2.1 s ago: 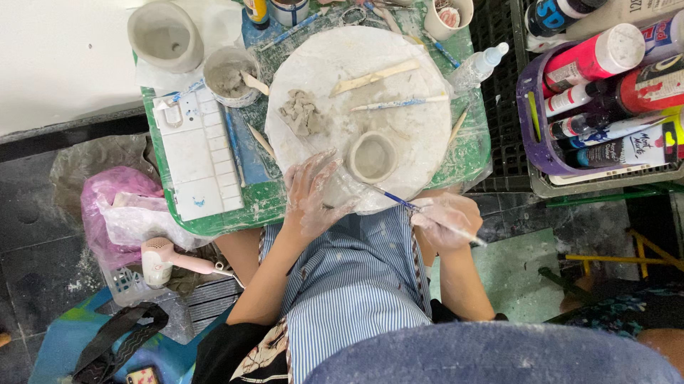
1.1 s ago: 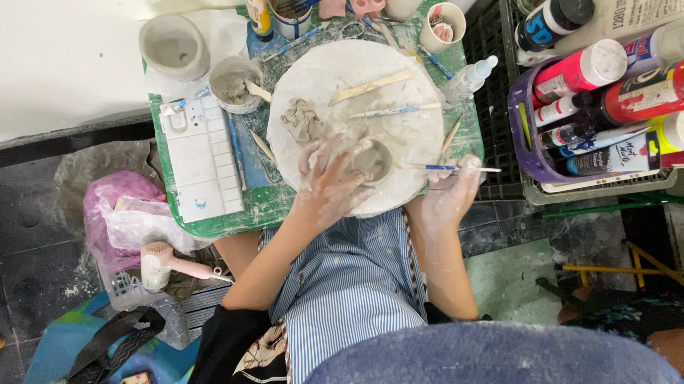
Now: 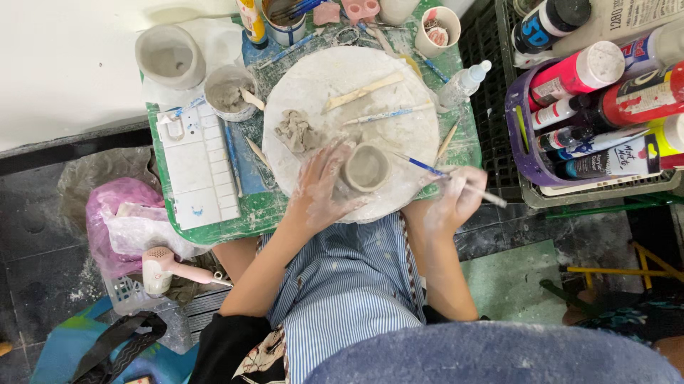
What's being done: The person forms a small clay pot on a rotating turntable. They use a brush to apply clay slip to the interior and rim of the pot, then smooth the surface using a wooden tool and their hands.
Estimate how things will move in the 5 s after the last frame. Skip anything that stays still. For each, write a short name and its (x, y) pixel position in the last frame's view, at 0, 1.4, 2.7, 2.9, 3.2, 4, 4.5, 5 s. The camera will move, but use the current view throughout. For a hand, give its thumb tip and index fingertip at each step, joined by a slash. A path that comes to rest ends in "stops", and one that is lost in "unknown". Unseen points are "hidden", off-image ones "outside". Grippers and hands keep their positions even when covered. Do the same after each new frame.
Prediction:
blue and white paintbrush: (445, 176) (358, 115) (403, 181) (405, 182) (415, 168) (403, 162) (405, 161) (448, 159)
small clay pot with handle: (366, 167) (360, 166) (364, 161) (364, 161) (363, 163) (359, 170) (362, 167) (323, 178)
left hand: (364, 202)/(345, 146) (360, 203)/(335, 144) (368, 198)/(344, 143) (367, 195)/(342, 142) (367, 197)/(340, 143) (366, 207)/(337, 148) (363, 203)/(331, 144) (363, 203)/(331, 148)
right hand: (459, 179)/(454, 177) (365, 167)/(358, 124) (384, 206)/(398, 189) (388, 203)/(398, 188) (401, 191)/(409, 176) (382, 197)/(394, 171) (391, 198)/(397, 176) (440, 171)/(436, 165)

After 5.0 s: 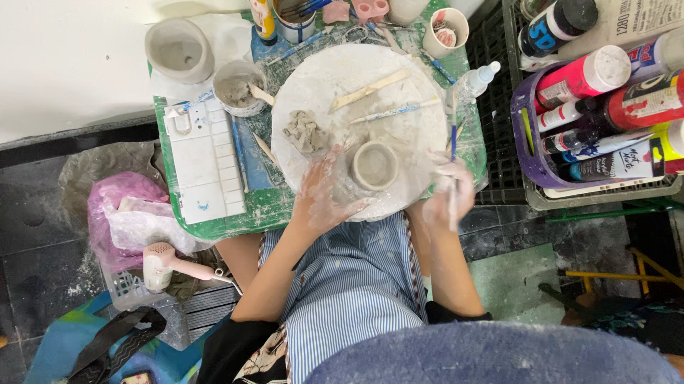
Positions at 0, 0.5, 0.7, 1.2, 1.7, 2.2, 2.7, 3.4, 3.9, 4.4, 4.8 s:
blue and white paintbrush: (453, 162) (492, 207) (472, 197) (479, 190) (452, 161) (450, 160) (446, 160) (432, 105) (280, 42) (251, 48) (264, 50)
left hand: (367, 204)/(337, 148) (325, 197)/(324, 188) (320, 196)/(326, 189) (311, 185)/(308, 176) (316, 146)/(295, 103) (325, 104)/(322, 75) (338, 129)/(320, 75) (311, 194)/(300, 189) (297, 193)/(295, 178) (296, 185)/(293, 171) (294, 181)/(289, 167)
right hand: (445, 173)/(442, 168) (494, 216)/(489, 201) (474, 202)/(478, 194) (481, 190)/(484, 184) (464, 165)/(462, 162) (461, 165)/(458, 157) (458, 163)/(453, 160) (433, 106)/(437, 97) (273, 48)/(276, 37) (245, 50)/(248, 39) (262, 42)/(262, 33)

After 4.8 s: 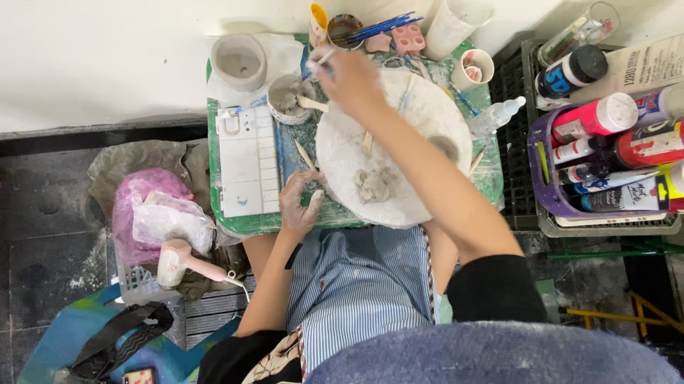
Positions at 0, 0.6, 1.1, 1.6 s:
blue and white paintbrush: (312, 70) (362, 101) (499, 231) (520, 225)
right hand: (312, 63)/(313, 56) (387, 92)/(378, 87) (502, 228)/(504, 225) (510, 220)/(512, 215)

